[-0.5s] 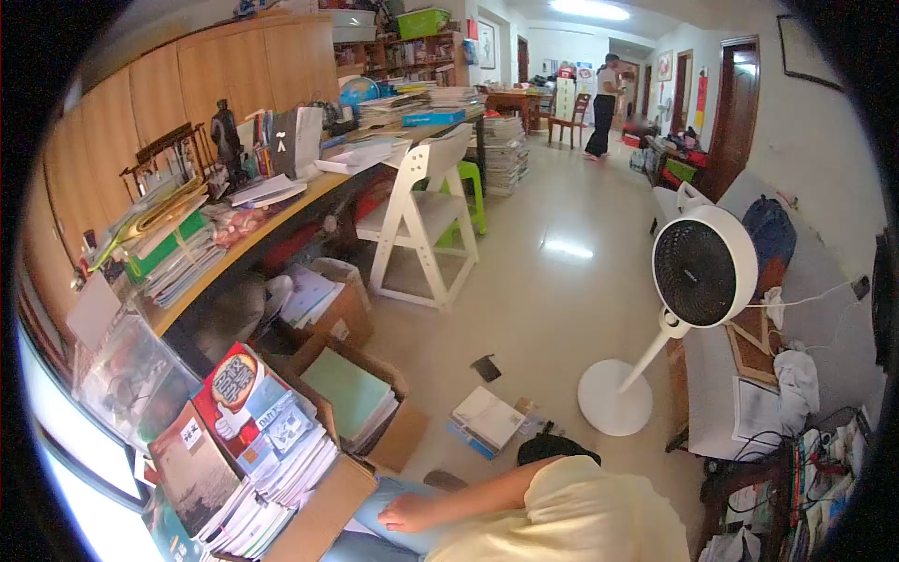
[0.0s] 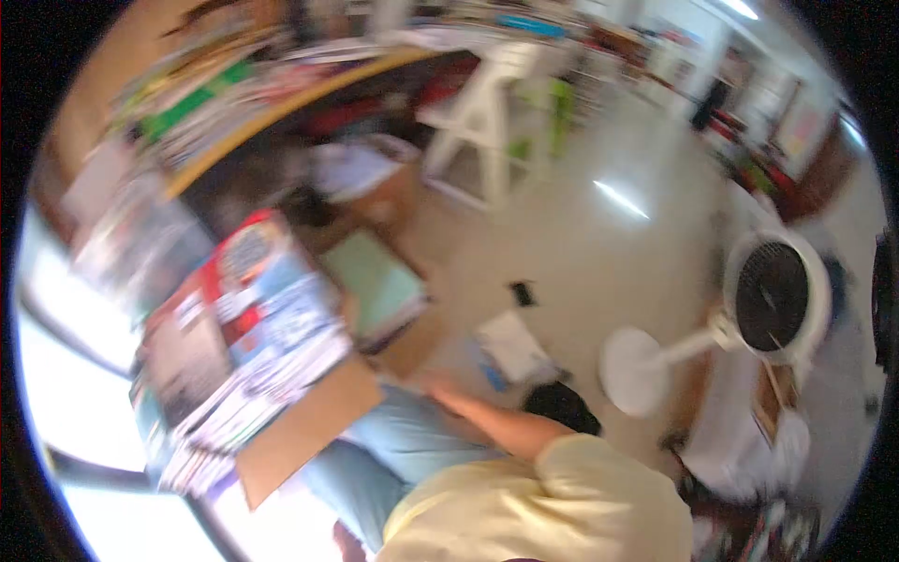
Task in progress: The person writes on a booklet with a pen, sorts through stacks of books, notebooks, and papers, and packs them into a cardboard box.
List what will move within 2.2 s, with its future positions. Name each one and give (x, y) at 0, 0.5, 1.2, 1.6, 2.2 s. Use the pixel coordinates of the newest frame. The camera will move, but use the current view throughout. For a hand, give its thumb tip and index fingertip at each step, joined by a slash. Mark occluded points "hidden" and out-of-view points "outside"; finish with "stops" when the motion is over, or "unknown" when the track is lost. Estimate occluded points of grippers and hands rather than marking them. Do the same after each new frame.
left hand: (348, 512)/(357, 506) (340, 519)/(340, 513) (262, 518)/(253, 511) (179, 452)/(169, 449) (190, 455)/(173, 435)
right hand: (423, 391)/(424, 393) (435, 392)/(432, 389) (380, 451)/(379, 450) stops

